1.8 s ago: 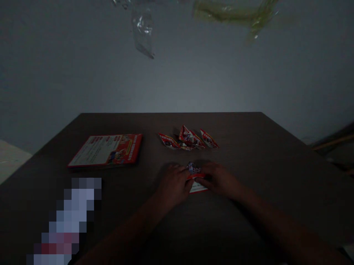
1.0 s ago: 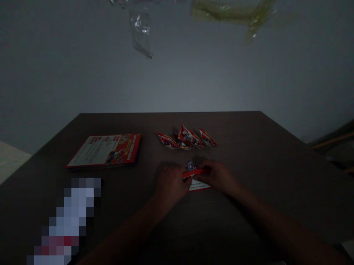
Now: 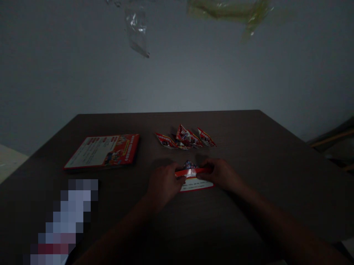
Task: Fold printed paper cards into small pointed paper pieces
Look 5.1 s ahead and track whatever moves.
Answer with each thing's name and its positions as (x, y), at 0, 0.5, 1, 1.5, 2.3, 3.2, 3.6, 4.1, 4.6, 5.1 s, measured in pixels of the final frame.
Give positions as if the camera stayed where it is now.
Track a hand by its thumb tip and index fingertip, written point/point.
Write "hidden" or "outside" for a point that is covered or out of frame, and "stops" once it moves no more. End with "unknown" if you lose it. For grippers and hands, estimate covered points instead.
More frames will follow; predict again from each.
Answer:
partly folded red, white and blue printed paper: (192, 176) (191, 176) (191, 176) (191, 177) (193, 176) (189, 169) (187, 166) (184, 163) stops
left hand: (184, 178)/(182, 170) (181, 178)/(179, 171) (176, 178)/(176, 173) (171, 180)/(171, 175) (176, 179)/(176, 175) (176, 163)/(174, 162) (179, 161)/(176, 156) (186, 167)/(183, 165) stops
right hand: (199, 176)/(200, 169) (201, 176)/(202, 170) (205, 175)/(206, 171) (210, 174)/(209, 169) (208, 171)/(206, 169) (204, 172)/(203, 172) (203, 172)/(202, 174) (199, 176)/(202, 179) (199, 175)/(201, 178) (199, 174)/(200, 176)

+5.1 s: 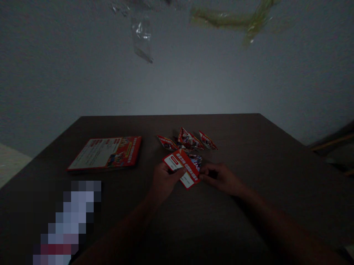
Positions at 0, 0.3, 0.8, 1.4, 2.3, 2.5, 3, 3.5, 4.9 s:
partly folded red, white and blue printed paper: (185, 166) (182, 163) (191, 169) (193, 175) (191, 176) stops
left hand: (187, 168)/(183, 166) (182, 166)/(181, 166) (183, 171)/(185, 168) (185, 179)/(190, 177) (186, 186)/(191, 172) (187, 186)/(191, 174) (187, 183)/(187, 180) (186, 182)/(187, 179) (187, 180)/(187, 177)
right hand: (201, 177)/(201, 178) (201, 177)/(200, 178) (201, 178)/(204, 180) (203, 179)/(197, 174) (202, 185)/(195, 178) (202, 185)/(194, 179) (203, 183)/(196, 180) (206, 176)/(203, 178) (199, 180)/(196, 178)

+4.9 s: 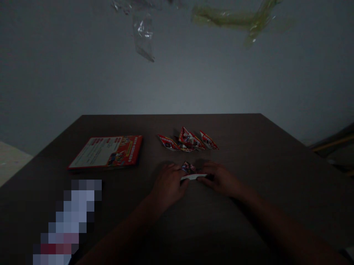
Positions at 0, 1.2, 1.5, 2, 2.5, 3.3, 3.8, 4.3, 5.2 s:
left hand: (188, 180)/(188, 177) (188, 179)/(184, 178) (188, 178)/(184, 177) (188, 178)/(183, 178) (187, 178)/(181, 177) (184, 177)/(178, 177) (184, 175)/(175, 174) (184, 175)/(173, 173) (185, 170)/(172, 173)
right hand: (199, 180)/(196, 178) (193, 178)/(199, 180) (193, 178)/(198, 179) (194, 178)/(198, 178) (194, 178)/(201, 178) (196, 176)/(203, 177) (198, 175)/(206, 177) (199, 174)/(205, 176) (194, 171)/(203, 175)

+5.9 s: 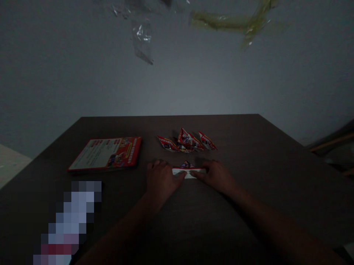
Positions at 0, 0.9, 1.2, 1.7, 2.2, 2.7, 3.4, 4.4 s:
left hand: (185, 172)/(172, 172) (182, 170)/(173, 173) (182, 170)/(173, 173) (181, 170)/(172, 173) (186, 176)/(176, 175) (187, 177)/(173, 176) (182, 178)/(170, 178) (175, 178)/(170, 179)
right hand: (192, 171)/(200, 173) (192, 174)/(201, 173) (194, 173)/(202, 174) (195, 172)/(202, 172) (193, 177)/(201, 172) (194, 177)/(199, 171) (198, 177)/(200, 172) (202, 177)/(204, 172)

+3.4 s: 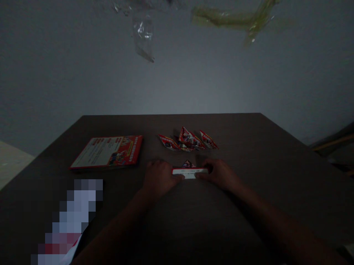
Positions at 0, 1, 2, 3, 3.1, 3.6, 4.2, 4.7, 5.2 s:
left hand: (183, 177)/(171, 177) (176, 177)/(171, 178) (169, 178)/(169, 178) (180, 177)/(175, 175) (179, 178)/(175, 175) (179, 177)/(175, 175) (179, 176)/(184, 171) (181, 178)/(186, 172) (182, 176)/(185, 171)
right hand: (199, 175)/(201, 171) (203, 176)/(205, 171) (209, 175)/(210, 170) (211, 175)/(210, 170) (211, 175)/(210, 170) (212, 176)/(211, 169) (203, 178)/(203, 169) (198, 185)/(193, 162) (199, 184)/(195, 162)

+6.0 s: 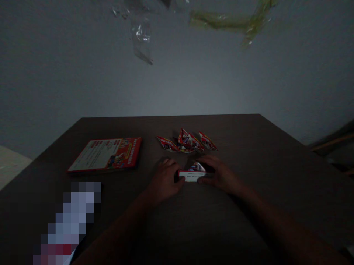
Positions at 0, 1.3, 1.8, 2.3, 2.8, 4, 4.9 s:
right hand: (201, 180)/(196, 161) (203, 173)/(200, 169) (204, 177)/(201, 175) (210, 187)/(199, 183) (205, 198)/(196, 185) (199, 191)/(192, 187) (199, 191)/(192, 186)

